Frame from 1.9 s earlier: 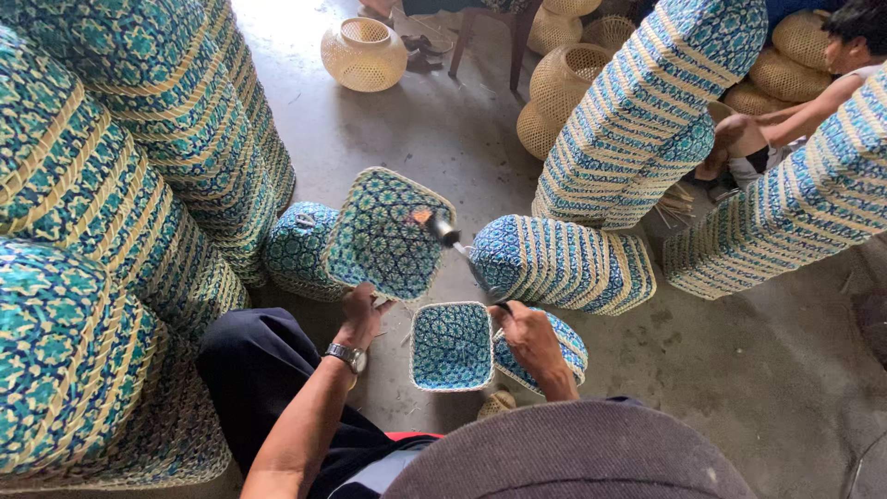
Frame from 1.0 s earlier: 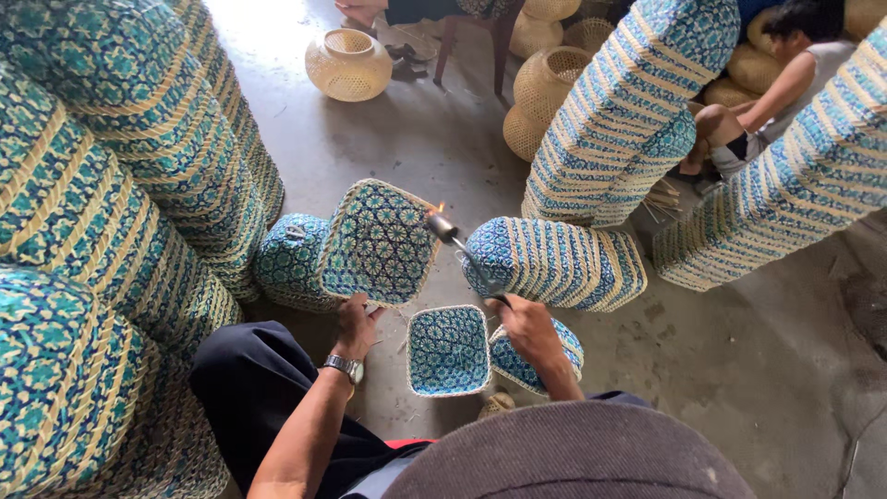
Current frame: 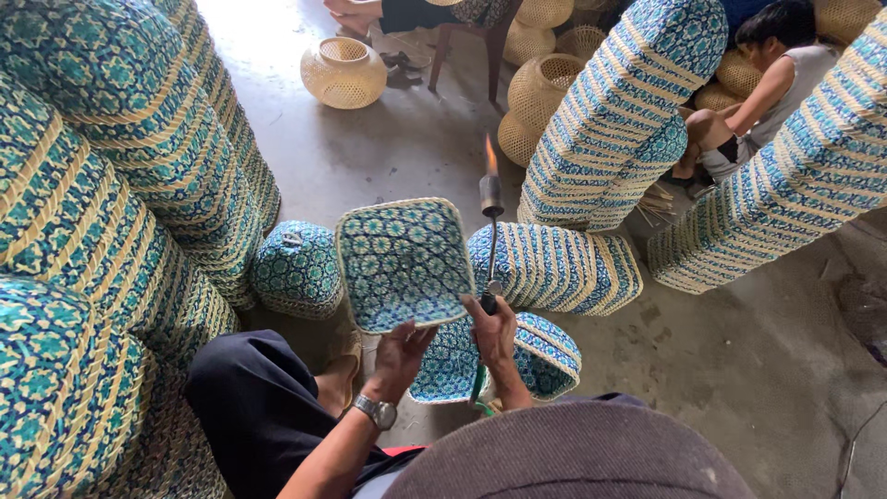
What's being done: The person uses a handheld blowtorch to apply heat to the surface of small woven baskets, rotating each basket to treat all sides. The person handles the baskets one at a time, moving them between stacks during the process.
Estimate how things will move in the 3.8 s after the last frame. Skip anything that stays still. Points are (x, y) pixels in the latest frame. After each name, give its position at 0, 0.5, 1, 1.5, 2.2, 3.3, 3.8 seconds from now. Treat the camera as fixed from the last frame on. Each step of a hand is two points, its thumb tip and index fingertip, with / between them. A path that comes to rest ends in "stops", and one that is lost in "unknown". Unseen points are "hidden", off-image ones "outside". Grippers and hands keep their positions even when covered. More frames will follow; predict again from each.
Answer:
handheld gas blowtorch: (493, 256) (529, 231) (506, 244) (449, 313) (465, 284) (431, 321) (443, 268)
blue patterned square woven basket: (405, 265) (445, 277) (446, 339) (421, 295) (407, 298) (371, 261) (369, 266)
left hand: (409, 320)/(413, 316) (355, 319)/(347, 305) (397, 334)/(405, 307) (376, 321)/(381, 311) (375, 326)/(362, 300) (355, 311)/(345, 292) (352, 315)/(344, 297)
right hand: (469, 297)/(476, 309) (520, 282)/(525, 289) (507, 294)/(517, 299) (477, 342)/(481, 345) (479, 314)/(492, 322) (458, 347)/(473, 354) (467, 301)/(475, 307)

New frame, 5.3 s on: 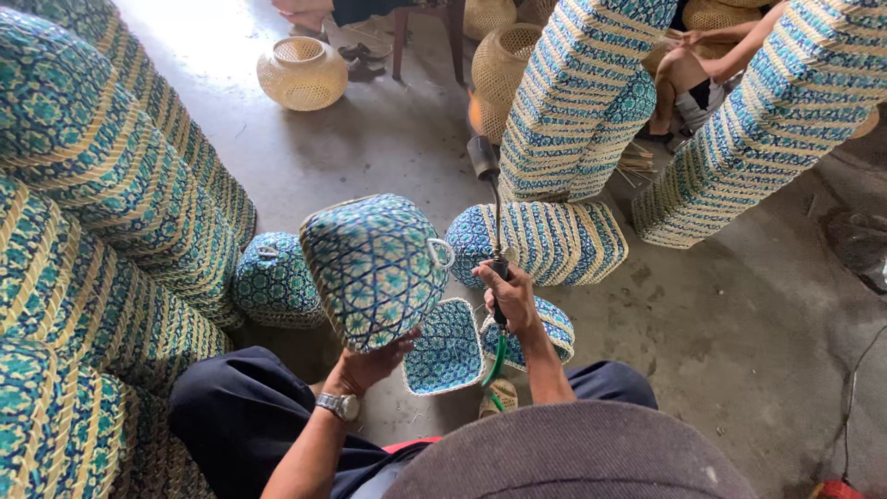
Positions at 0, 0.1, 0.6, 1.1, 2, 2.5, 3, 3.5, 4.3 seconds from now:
handheld gas blowtorch: (498, 229) (496, 229) (472, 245) (485, 240) (476, 234) (454, 226) (441, 228) (438, 236) (434, 227)
blue patterned square woven basket: (374, 270) (372, 280) (392, 301) (394, 281) (318, 256) (278, 230) (270, 225) (267, 227) (266, 240)
left hand: (407, 346)/(413, 322) (397, 331)/(422, 332) (398, 341)/(448, 357) (339, 291)/(353, 285) (279, 287)/(303, 267) (281, 272)/(301, 258) (270, 267)/(286, 267) (265, 263)/(259, 282) (322, 263)/(281, 266)
right hand: (483, 268)/(478, 269) (486, 269)/(482, 270) (476, 285)/(472, 292) (476, 279)/(472, 274) (471, 270)/(474, 285) (458, 264)/(461, 272) (450, 272)/(453, 272) (450, 278)/(457, 275) (443, 267)/(450, 266)

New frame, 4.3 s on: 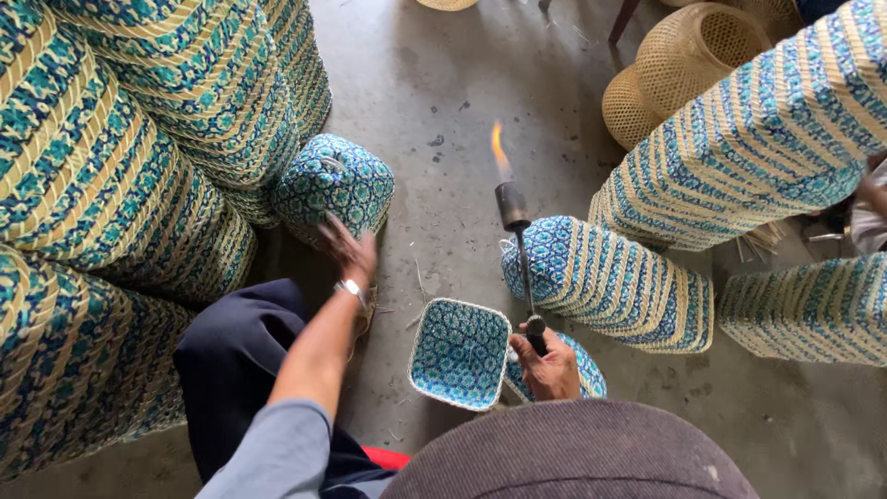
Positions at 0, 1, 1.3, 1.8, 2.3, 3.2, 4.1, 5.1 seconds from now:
handheld gas blowtorch: (525, 277) (533, 327) (505, 353) (513, 375) (529, 381) (535, 380) stops
blue patterned square woven basket: (459, 353) (422, 300) (391, 261) (372, 257) (367, 239) (372, 200) (382, 192) (370, 218)
left hand: (370, 228)/(325, 213) (413, 292)/(419, 292) (357, 231)/(359, 246) (319, 221)/(318, 234) (290, 222)/(300, 215) (281, 225)/(311, 216) (280, 213)/(314, 200) (285, 189)/(286, 231)
right hand: (515, 337)/(520, 331) (536, 383)/(533, 389) (525, 402)/(521, 415) (537, 429)/(540, 452) (555, 442)/(553, 465) (559, 443)/(553, 455) (554, 428)/(553, 450) (568, 432)/(556, 449)

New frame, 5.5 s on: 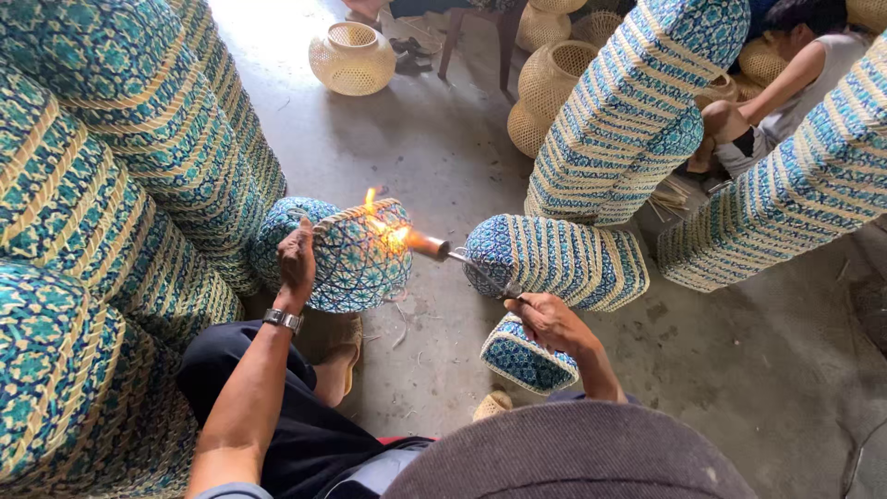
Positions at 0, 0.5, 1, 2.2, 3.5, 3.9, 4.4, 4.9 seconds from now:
handheld gas blowtorch: (486, 274) (479, 279) (492, 275) (466, 287) (481, 293) (522, 293) (520, 276) (522, 265)
blue patterned square woven basket: (358, 256) (372, 264) (373, 265) (381, 287) (374, 256) (367, 244) (384, 261) (372, 217)
left hand: (306, 223)/(311, 242) (333, 254)/(337, 252) (318, 260)/(329, 256) (351, 264)/(357, 257) (312, 270)/(328, 256) (293, 234)/(310, 224) (382, 263)/(382, 256) (390, 295)/(395, 293)
right hand: (509, 303)/(522, 326) (507, 303)/(523, 323) (521, 304)/(535, 325) (491, 313)/(507, 326) (514, 324)/(512, 330) (556, 317)/(563, 343) (553, 307)/(552, 321) (544, 295)/(556, 312)

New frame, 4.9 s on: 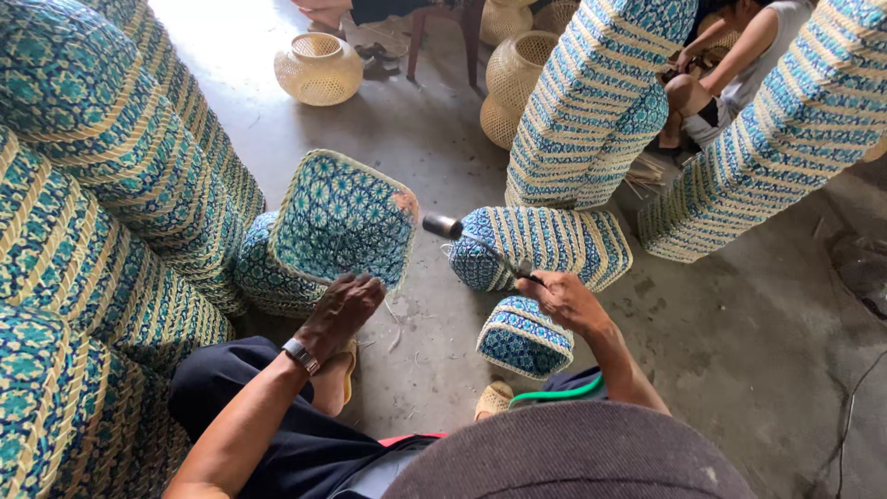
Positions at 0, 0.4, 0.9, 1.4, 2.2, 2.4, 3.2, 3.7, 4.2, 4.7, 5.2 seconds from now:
handheld gas blowtorch: (498, 255) (489, 238) (487, 250) (496, 267) (504, 255) (495, 258) (426, 303) (586, 267) (569, 265) (450, 311) (467, 279)
blue patterned square woven basket: (345, 223) (371, 244) (362, 244) (407, 265) (435, 332) (428, 341) (383, 260) (336, 256) (359, 236) (335, 228) (345, 242)
left hand: (372, 299)/(376, 297) (385, 327)/(387, 327) (395, 321)/(400, 312) (452, 334)/(452, 328) (394, 299)/(396, 279) (384, 314)/(393, 316) (358, 310)/(348, 295) (377, 330)/(377, 325) (357, 308)/(355, 318) (337, 290)/(335, 292) (343, 304)/(336, 302)
right hand: (521, 282)/(536, 297) (508, 263)/(523, 273) (505, 288)/(505, 293) (470, 306)/(479, 320) (496, 305)/(506, 310) (496, 302)/(506, 314) (453, 332)/(459, 336) (577, 308)/(569, 303) (566, 318)/(560, 310) (482, 352)/(488, 347) (491, 316)/(494, 315)

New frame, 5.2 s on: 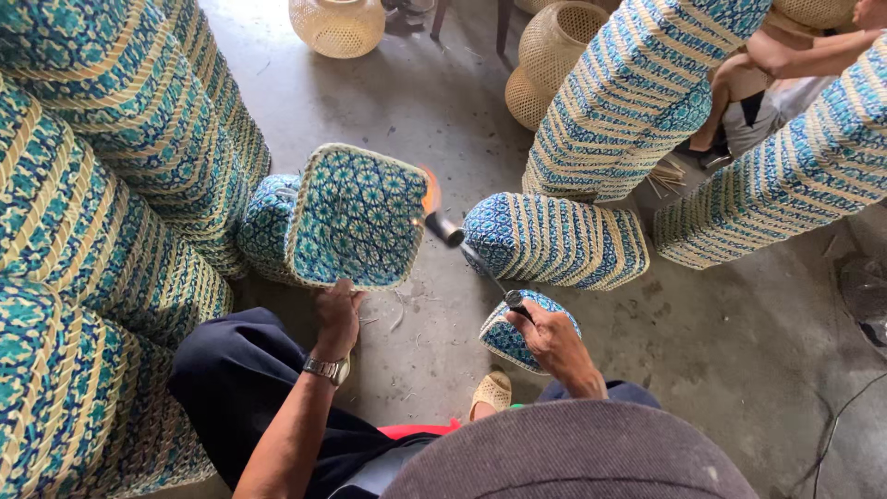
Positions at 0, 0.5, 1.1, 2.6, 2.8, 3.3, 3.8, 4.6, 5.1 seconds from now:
handheld gas blowtorch: (489, 273) (501, 274) (487, 257) (479, 270) (444, 287) (444, 303) (426, 281) (463, 283) (458, 259)
blue patterned square woven basket: (356, 218) (370, 227) (394, 240) (405, 236) (413, 236) (393, 225) (414, 247) (389, 244) (406, 261)
left hand: (350, 282)/(342, 279) (354, 288)/(344, 275) (362, 281)/(365, 276) (367, 268)/(370, 265) (375, 272)/(370, 260) (362, 271)/(346, 254) (373, 283)/(374, 270) (362, 287)/(346, 270) (366, 293)/(371, 291)
right hand: (512, 315)/(514, 313) (525, 317)/(521, 313) (502, 298)/(508, 297) (489, 310)/(492, 309) (469, 314)/(468, 314) (473, 331)/(473, 332) (460, 313)/(468, 320) (479, 314)/(492, 317) (479, 299)/(484, 306)

